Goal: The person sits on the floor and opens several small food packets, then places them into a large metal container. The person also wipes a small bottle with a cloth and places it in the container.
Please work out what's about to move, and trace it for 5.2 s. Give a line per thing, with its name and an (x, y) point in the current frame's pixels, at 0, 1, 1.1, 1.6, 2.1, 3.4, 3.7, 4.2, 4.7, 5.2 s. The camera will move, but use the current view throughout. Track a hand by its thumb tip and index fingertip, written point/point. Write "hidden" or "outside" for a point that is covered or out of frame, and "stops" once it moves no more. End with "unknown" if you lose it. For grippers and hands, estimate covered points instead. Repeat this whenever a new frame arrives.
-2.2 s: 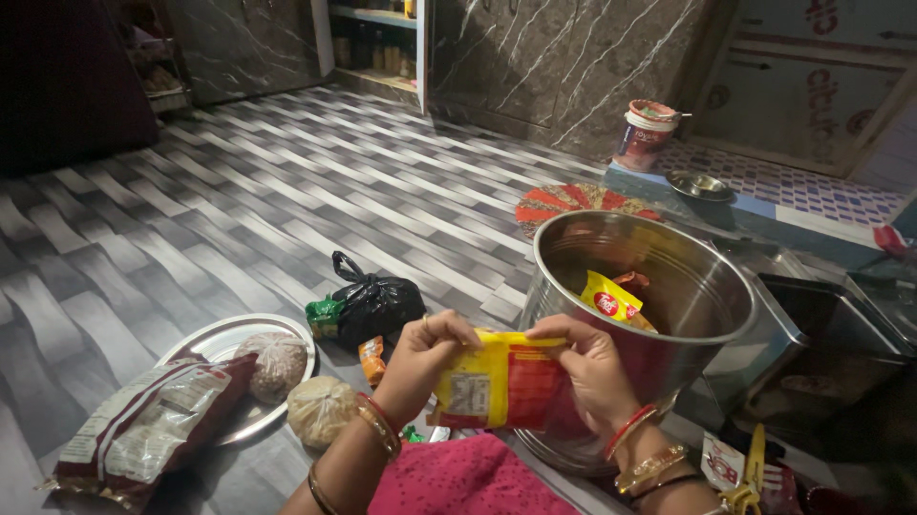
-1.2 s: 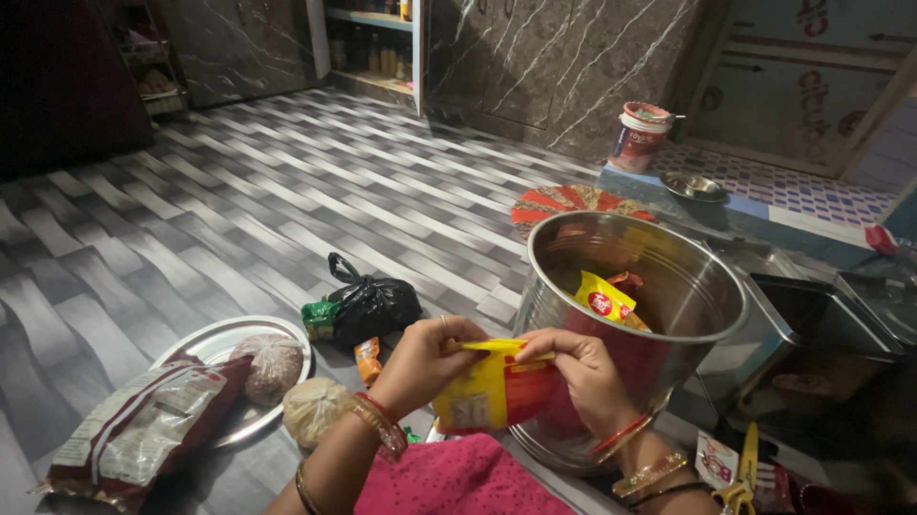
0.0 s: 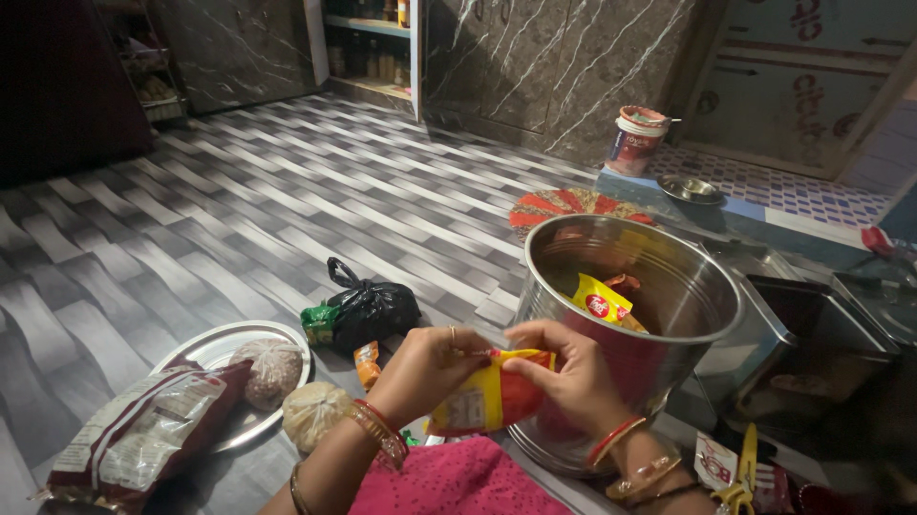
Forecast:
yellow and red food packet: (491, 392) (499, 386) (499, 390) (494, 388) (495, 405) (498, 392) (491, 390) (485, 388) (471, 376) (471, 362)
left hand: (486, 360)/(491, 353) (469, 350)/(475, 344) (481, 346)/(481, 338) (488, 357)/(490, 349) (492, 363)/(488, 377) (457, 362)/(470, 357) (449, 353)/(475, 349) (463, 364)/(476, 377) (447, 355)/(462, 366) (411, 345)/(455, 342)
right hand: (512, 365)/(509, 343) (531, 353)/(507, 346) (532, 359)/(508, 351) (518, 359)/(513, 346) (527, 377)/(506, 371) (526, 369)/(509, 361) (521, 371)/(503, 363) (524, 389)/(500, 367) (504, 413)/(497, 345) (501, 397)/(496, 347)

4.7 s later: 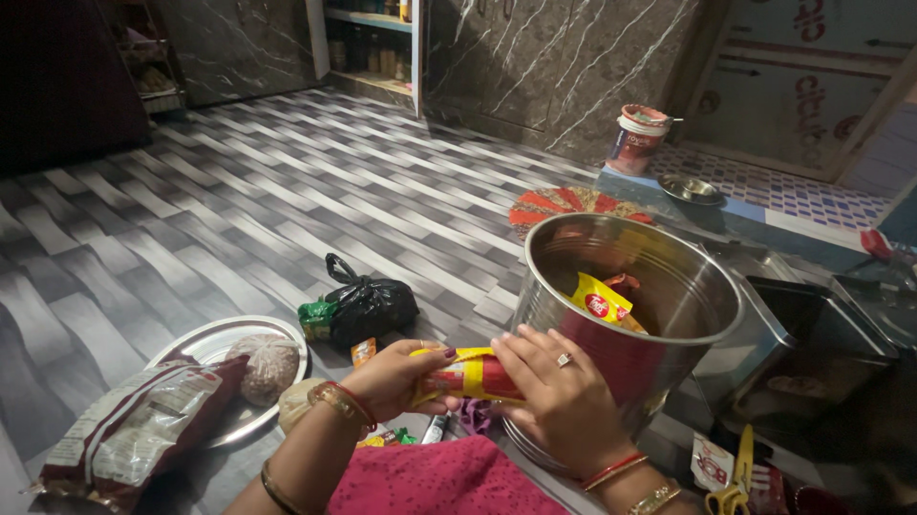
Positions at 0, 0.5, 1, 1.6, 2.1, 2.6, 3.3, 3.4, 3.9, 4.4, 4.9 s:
yellow and red food packet: (471, 373) (471, 360) (434, 363) (384, 338) (381, 346) (386, 343) (409, 345) (411, 345) (425, 352) (445, 359) (462, 380)
thin rubber band: hidden hidden hidden hidden (435, 373) (433, 361) (431, 344) (434, 345) (454, 340) (478, 334) (480, 344)
left hand: (447, 352)/(462, 363) (411, 341)/(456, 339) (447, 354)/(469, 358) (392, 324)/(400, 328) (393, 333)/(393, 337) (401, 333)/(400, 338) (416, 339)/(426, 342) (420, 338)/(430, 340) (437, 345)/(441, 348) (455, 369)/(455, 364) (473, 393)/(459, 374)
right hand: (504, 411)/(499, 342) (501, 395)/(497, 345) (458, 406)/(454, 365) (463, 376)/(458, 362) (446, 381)/(442, 375) (440, 377)/(440, 377) (435, 344)/(431, 345) (441, 343)/(437, 345) (462, 332)/(457, 336) (473, 342)/(471, 325) (467, 366)/(472, 337)

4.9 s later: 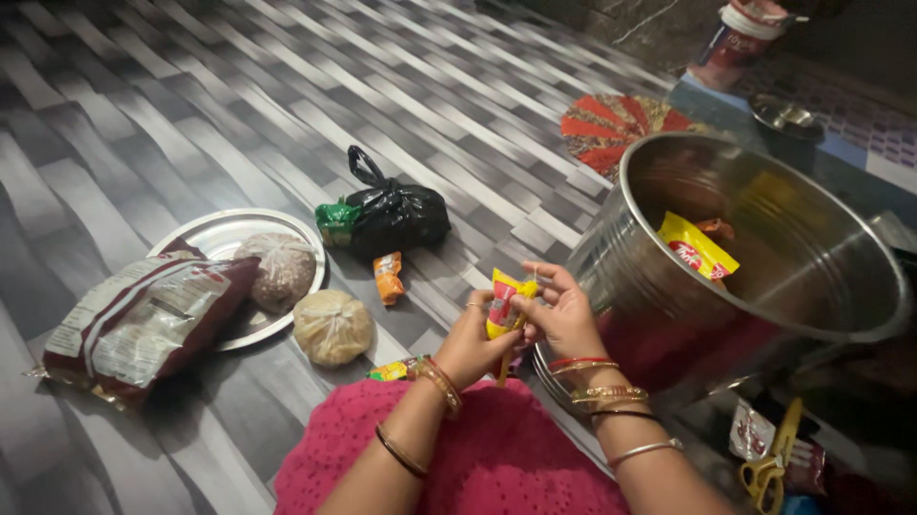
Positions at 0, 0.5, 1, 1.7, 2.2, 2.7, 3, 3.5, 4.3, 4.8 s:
yellow and red food packet: (507, 313) (516, 320) (519, 316) (459, 287) (452, 283) (454, 286) (463, 287) (487, 290) (458, 286) (520, 305)
thin rubber band: (534, 276) hidden hidden hidden hidden hidden (471, 301) (487, 297) (516, 289) (525, 302)
left hand: (519, 330)/(502, 305) (516, 344)/(508, 325) (506, 336)/(501, 306) (468, 298)/(462, 279) (461, 294)/(452, 275) (464, 296)/(457, 278) (470, 301)/(458, 277) (482, 317)/(470, 286) (478, 297)/(458, 269) (497, 321)/(497, 286)
right hand: (517, 300)/(524, 266) (516, 333)/(529, 285) (516, 348)/(543, 301) (581, 406)/(559, 377) unknown

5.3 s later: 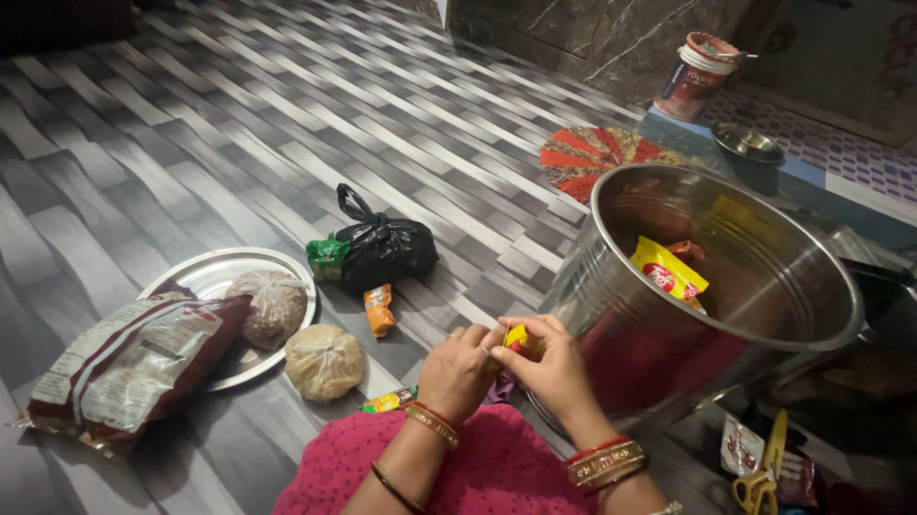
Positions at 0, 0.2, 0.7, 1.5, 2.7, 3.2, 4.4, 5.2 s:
yellow and red food packet: (516, 339) (509, 349) (507, 338) (497, 343) (481, 355) (475, 343) (645, 204) (617, 250)
thin rubber band: hidden hidden hidden (503, 338) (495, 347) (488, 342) (660, 215) hidden
left hand: (501, 357)/(503, 329) (507, 365)/(490, 333) (499, 369)/(497, 327) (480, 327)/(496, 326) (487, 350)/(503, 353) (482, 341)/(488, 326) (592, 251)/(597, 204) (501, 278)/(503, 260)
right hand: (496, 350)/(504, 323) (499, 358)/(516, 335) (498, 361)/(529, 292) (523, 333)/(539, 278) (507, 336)/(512, 336) (499, 345)/(504, 343) (664, 238)/(682, 202) (700, 250)/(725, 214)

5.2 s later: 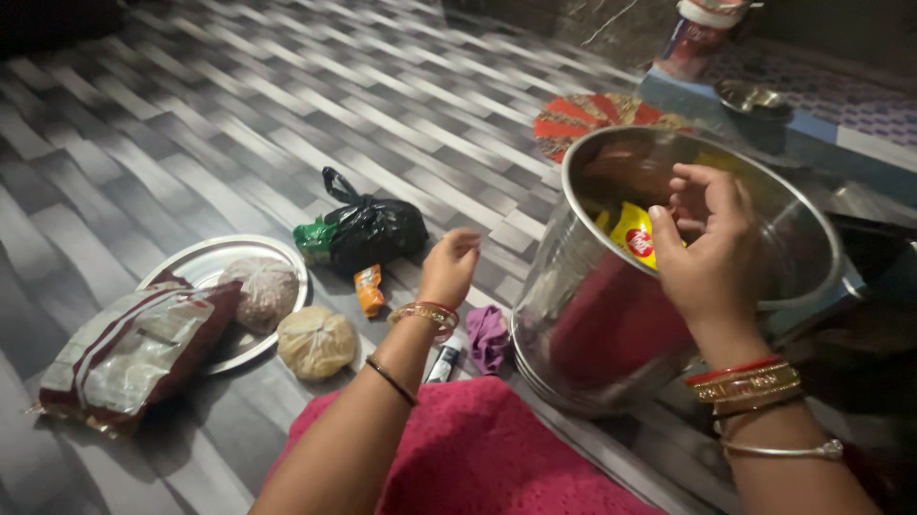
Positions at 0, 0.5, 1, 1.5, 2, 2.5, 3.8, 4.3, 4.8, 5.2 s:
black Pond's tube with white cap: (443, 363) (448, 344) (445, 309) (451, 301) (460, 352) (507, 400) (525, 439) (532, 446) (509, 423) (509, 399)
purple cloth: (487, 338) (487, 338) (479, 320) (518, 327) (520, 355) (528, 329) (585, 435) (576, 426) (575, 413) (588, 403)
left hand: (477, 251)/(478, 234) (441, 354)/(435, 345) (458, 314)/(442, 308) (439, 295)/(439, 279) (465, 335)/(468, 310) (509, 365)/(526, 358) (561, 481)/(542, 418) (569, 484)/(566, 442) (541, 448)/(542, 413) (523, 415)/(538, 367)
right hand: (657, 212)/(679, 173) (507, 281)/(503, 251) (479, 355)/(474, 321) (539, 301)/(520, 301) (506, 335)/(510, 343) (563, 319)/(538, 331) (611, 372)/(557, 402) (575, 380)/(570, 402) (588, 376)/(555, 355) (588, 385)/(584, 359)

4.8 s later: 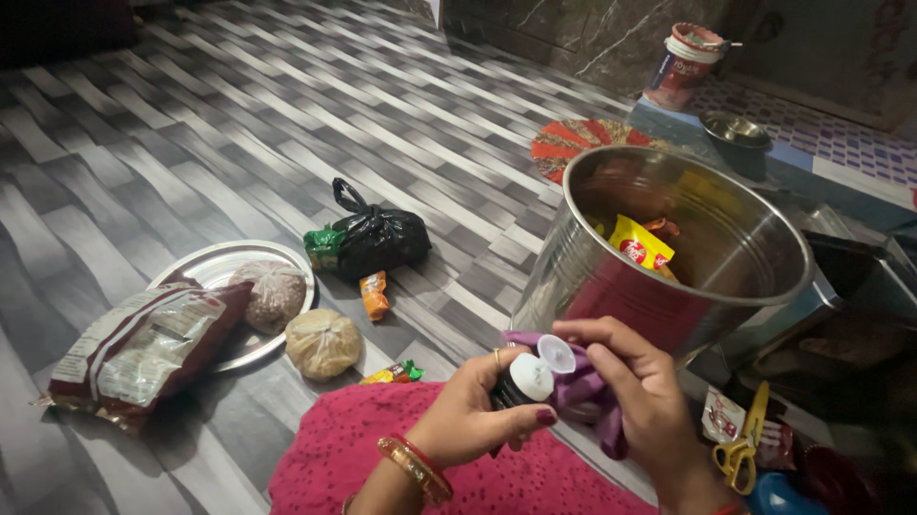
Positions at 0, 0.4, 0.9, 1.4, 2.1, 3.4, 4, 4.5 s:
black Pond's tube with white cap: (523, 386) (523, 363) (516, 351) (534, 356) (522, 348) (520, 341) (520, 380) (526, 374)
purple cloth: (580, 389) (592, 381) (588, 369) (567, 378) (583, 386) (544, 401) (574, 407) (577, 400)
left hand: (550, 417)/(550, 388) (532, 389)/(547, 345) (532, 367)/(538, 327) (543, 371)/(539, 334) (529, 371)/(527, 328) (527, 365)/(527, 319) (522, 356)/(541, 339) (538, 354)/(551, 296)
right hand: (592, 352)/(562, 334) (592, 361)/(588, 338) (595, 348)/(601, 315) (577, 352)/(570, 330) (616, 329)/(607, 312) (578, 368)/(565, 352) (576, 358)/(557, 326) (561, 366)/(574, 321)

